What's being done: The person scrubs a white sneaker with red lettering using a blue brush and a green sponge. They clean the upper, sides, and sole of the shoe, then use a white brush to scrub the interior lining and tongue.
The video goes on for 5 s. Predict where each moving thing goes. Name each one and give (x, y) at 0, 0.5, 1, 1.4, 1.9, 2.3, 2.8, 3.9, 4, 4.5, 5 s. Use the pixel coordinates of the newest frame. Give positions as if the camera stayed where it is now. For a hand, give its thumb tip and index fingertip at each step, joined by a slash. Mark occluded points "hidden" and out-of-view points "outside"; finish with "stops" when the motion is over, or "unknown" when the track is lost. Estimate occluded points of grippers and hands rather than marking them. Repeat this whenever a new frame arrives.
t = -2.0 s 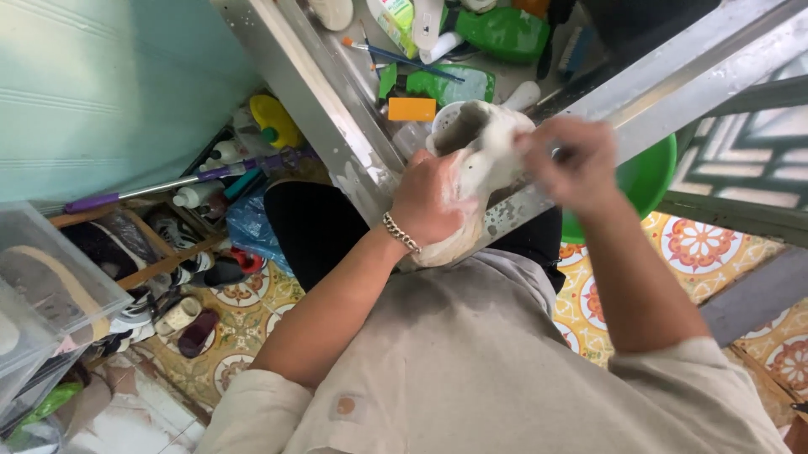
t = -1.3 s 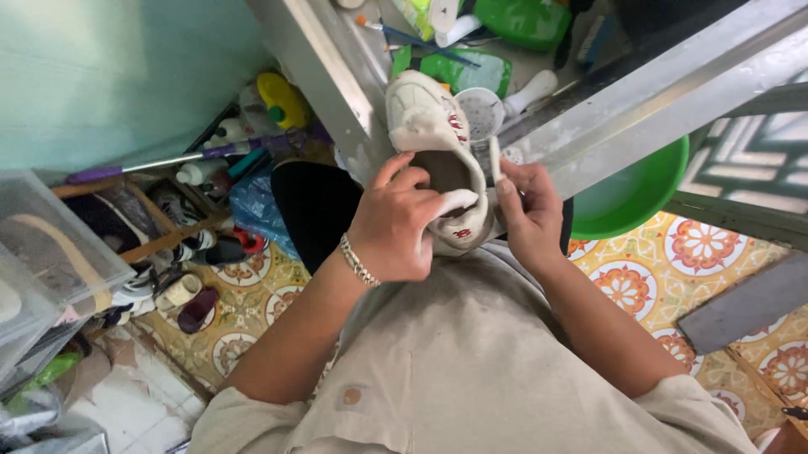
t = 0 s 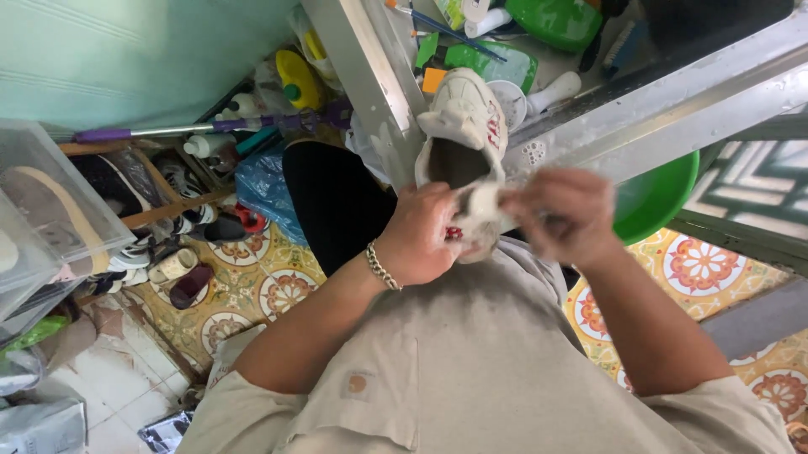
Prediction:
white sneaker with red lettering: (465, 158) (465, 155) (468, 154) (419, 104) (360, 61) (351, 50) (370, 51) (372, 59) (374, 59) (373, 61) (367, 61)
white-headed scrub brush: (495, 202) (518, 179) (545, 128) (539, 81) (509, 88) (493, 93) (422, 107) (434, 113) (410, 131) (427, 88) (425, 107)
left hand: (468, 244)/(467, 216) (476, 246)/(488, 199) (466, 223)/(454, 187) (385, 110)/(423, 111) (345, 49)/(346, 72) (342, 37)/(344, 71) (358, 40)/(360, 58) (358, 45)/(351, 53) (356, 44)/(352, 59) (359, 41)/(353, 49) (346, 36)/(348, 47)
right hand: (504, 204)/(507, 205) (525, 175)/(530, 184) (515, 150)/(510, 154) (478, 140)/(518, 71) (488, 125)/(494, 123) (507, 105)/(506, 91) (423, 105)/(423, 98) (430, 107)/(426, 98) (402, 135)/(394, 127) (430, 95)/(420, 81) (425, 107)/(414, 95)

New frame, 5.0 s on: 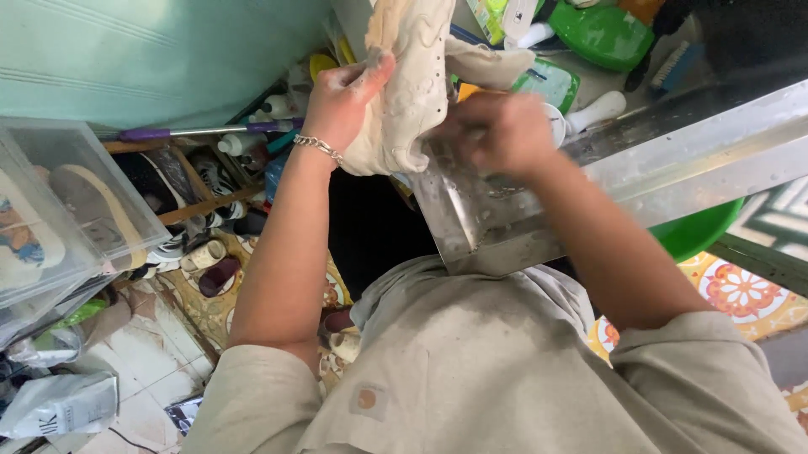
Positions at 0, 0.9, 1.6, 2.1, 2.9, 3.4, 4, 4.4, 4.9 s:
white sneaker with red lettering: (407, 86) (407, 83) (406, 82) (408, 80) (403, 84) (399, 97) (405, 102) (414, 107) (400, 111)
white-headed scrub brush: (462, 134) (473, 114) (450, 152) (450, 130) (473, 96) (464, 140) (484, 142) (471, 147) (479, 159)
left hand: (388, 63)/(388, 68) (391, 64)/(382, 63) (390, 65)/(386, 67) (394, 65)/(388, 72) (386, 63)/(382, 69) (389, 125)/(368, 103) (402, 142)/(366, 101) (409, 145)/(375, 100) (411, 164)/(351, 108)
right hand: (462, 134)/(452, 121) (462, 110)/(464, 101) (430, 150)/(432, 144) (442, 134)/(441, 123) (456, 98)/(464, 97) (452, 162)/(454, 145) (463, 165)/(465, 154) (467, 162)/(456, 136) (465, 174)/(464, 169)

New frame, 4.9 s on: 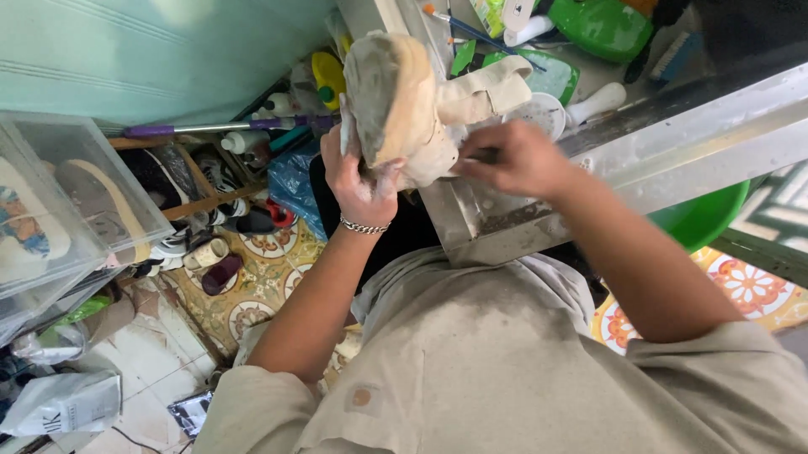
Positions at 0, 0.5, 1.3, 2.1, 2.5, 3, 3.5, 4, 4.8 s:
white sneaker with red lettering: (401, 107) (420, 106) (413, 102) (435, 97) (436, 100) (401, 95) (431, 96) (432, 98) (437, 90)
white-headed scrub brush: (480, 155) (474, 148) (473, 158) (485, 154) (473, 153) (458, 152) (473, 149) (486, 146) hidden
left hand: (412, 160)/(353, 105) (431, 160)/(380, 104) (419, 149)/(373, 101) (429, 149)/(391, 105) (422, 152)/(391, 99) (383, 110)/(381, 102) (417, 121)/(400, 85) (412, 121)/(394, 83) (418, 122)/(390, 79)
right hand: (466, 170)/(465, 165) (472, 166)/(478, 148) (457, 176)/(463, 170) (471, 168)/(473, 146) (470, 164)/(463, 140) (441, 165)/(453, 151) (463, 162)/(464, 136) (476, 164)/(480, 149) (462, 162)/(465, 141)

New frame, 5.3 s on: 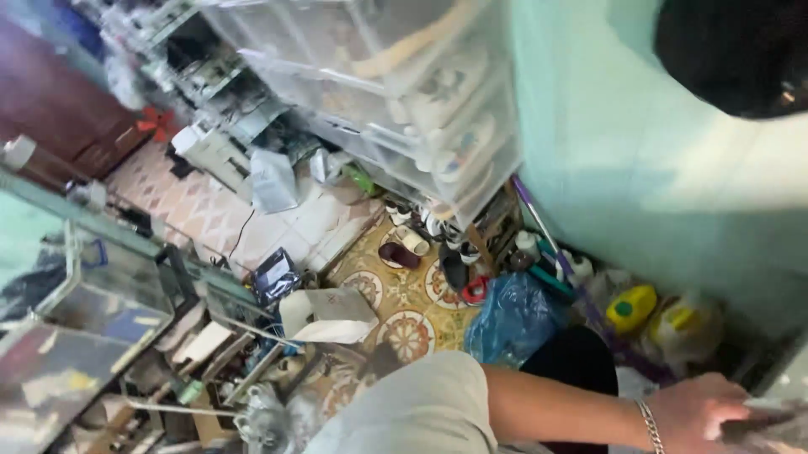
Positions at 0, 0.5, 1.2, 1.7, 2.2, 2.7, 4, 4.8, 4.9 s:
white sneaker with red lettering: (716, 264) outside (529, 191) (544, 218) (616, 272) (619, 255) (657, 305) (668, 310) (670, 312)
white-headed scrub brush: hidden hidden hidden (667, 284) (676, 286) (676, 274) (656, 357) (645, 360) (664, 354)
left hand: (745, 431)/(736, 412) (757, 316)/(749, 312) (512, 202)/(534, 201) (507, 210)/(533, 222) (580, 270)/(573, 252) (590, 228)/(639, 198) (626, 344)/(636, 290) (638, 342)/(640, 298) (639, 343)/(640, 299)

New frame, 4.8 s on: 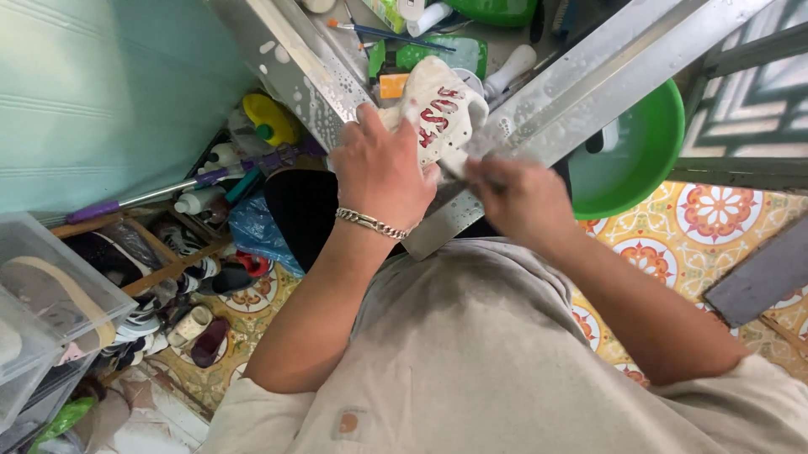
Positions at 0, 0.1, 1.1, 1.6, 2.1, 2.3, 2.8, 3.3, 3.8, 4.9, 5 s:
white-headed scrub brush: (465, 170) (472, 153) (482, 145) (461, 172) (489, 137) (474, 147) (457, 173) (454, 155) (449, 166) (465, 154) (474, 126)
right hand: (474, 176)/(475, 172) (473, 159)/(475, 151) (474, 155)/(474, 151) (464, 175)/(467, 165) (478, 154)/(476, 142) (476, 150)/(476, 141) (466, 176)/(477, 176) (456, 156)/(451, 143) (464, 189)/(464, 184) (479, 181)/(471, 160) (474, 163)/(469, 145)

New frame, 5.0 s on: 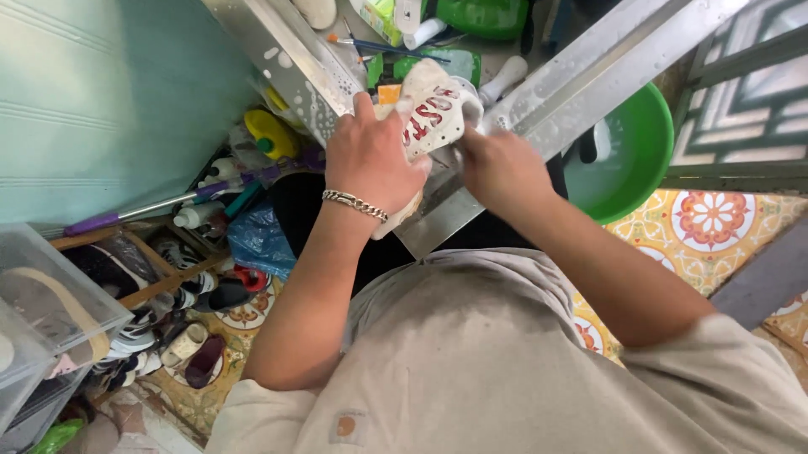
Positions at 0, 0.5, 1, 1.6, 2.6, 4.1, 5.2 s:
white sneaker with red lettering: (420, 121) (416, 115) (412, 119) (399, 111) (388, 118) stops
white-headed scrub brush: (468, 129) (474, 116) (480, 125) (469, 90) (416, 172) (434, 97) (430, 135)
left hand: (424, 159)/(398, 124) (416, 151)/(397, 107) (412, 152)/(394, 117) (394, 145)/(390, 92) (388, 162)/(357, 113) (392, 176)/(350, 113) (396, 208)/(335, 111)
right hand: (469, 165)/(463, 147) (471, 159)/(470, 139) (487, 156)/(468, 117) (484, 125)/(456, 99) (437, 175)/(425, 157) (447, 128)/(437, 121) (441, 157)/(432, 142)

